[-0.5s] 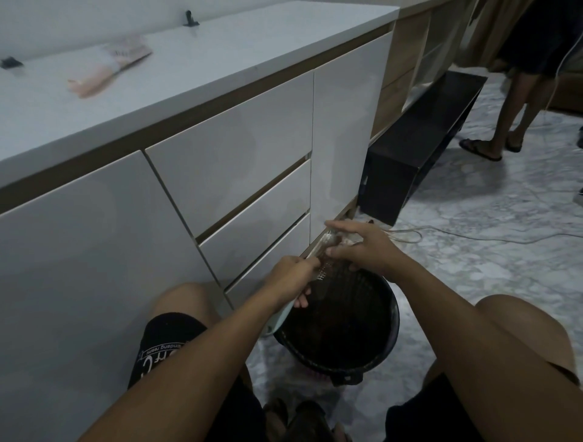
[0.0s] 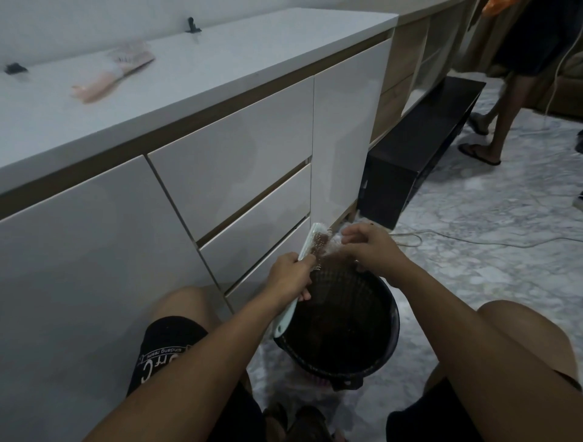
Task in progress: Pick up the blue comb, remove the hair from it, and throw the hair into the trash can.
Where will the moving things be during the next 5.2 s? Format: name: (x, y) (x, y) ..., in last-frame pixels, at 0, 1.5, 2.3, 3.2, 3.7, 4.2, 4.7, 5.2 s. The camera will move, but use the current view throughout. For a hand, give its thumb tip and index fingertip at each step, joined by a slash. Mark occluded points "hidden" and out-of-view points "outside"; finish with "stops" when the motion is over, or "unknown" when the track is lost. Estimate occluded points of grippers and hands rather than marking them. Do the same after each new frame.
light blue comb: (302, 272) (312, 267) (314, 266) (312, 266) (291, 261) (313, 266) (300, 262) (313, 274)
clump of brown hair: (322, 242) (330, 236) (337, 233) (337, 234) hidden hidden hidden hidden
left hand: (312, 256)/(311, 268) (315, 262)/(318, 262) (318, 262)/(324, 260) (318, 258)/(324, 260) (294, 251)/(295, 250) (317, 260)/(322, 262) (305, 253)/(307, 251) (318, 268)/(320, 268)
right hand: (339, 249)/(341, 236) (329, 249)/(337, 236) (330, 242)/(339, 231) (340, 244)/(340, 239) (344, 275)/(344, 271) (334, 247)/(348, 235) (353, 271)/(348, 268) (353, 282)/(356, 272)

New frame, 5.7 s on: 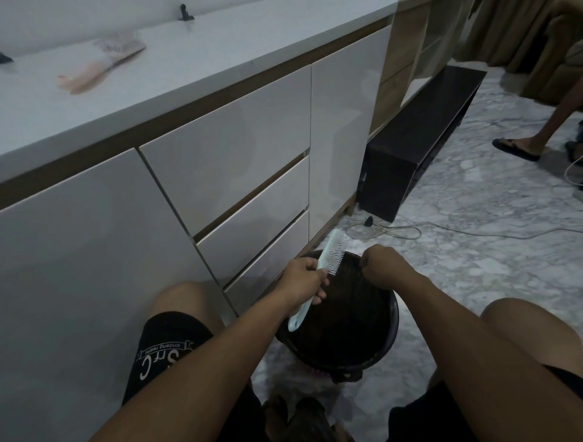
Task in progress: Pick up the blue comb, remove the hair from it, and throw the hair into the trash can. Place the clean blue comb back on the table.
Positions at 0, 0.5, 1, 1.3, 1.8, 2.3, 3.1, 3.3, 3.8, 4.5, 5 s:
light blue comb: (318, 276) (320, 264) (309, 259) (315, 264) (324, 269) (328, 278) (324, 258) (323, 235) (276, 65) outside (34, 56)
left hand: (324, 270)/(325, 270) (328, 259)/(330, 259) (311, 249)/(314, 250) (321, 268)/(322, 260) (330, 272)/(332, 265) (329, 285)/(335, 275) (327, 257)/(328, 254) (328, 238)/(324, 234) (265, 111)/(264, 104) (67, 16)/(67, 12) (12, 72)/(10, 69)
right hand: (366, 269)/(364, 265) (348, 256)/(342, 244) (372, 261)/(357, 264) (357, 260)/(355, 260) (336, 242)/(346, 257) (370, 234)/(367, 251) (350, 219)/(355, 216) (348, 200)/(353, 191) (302, 24)/outside outside (38, 16)/(52, 8)

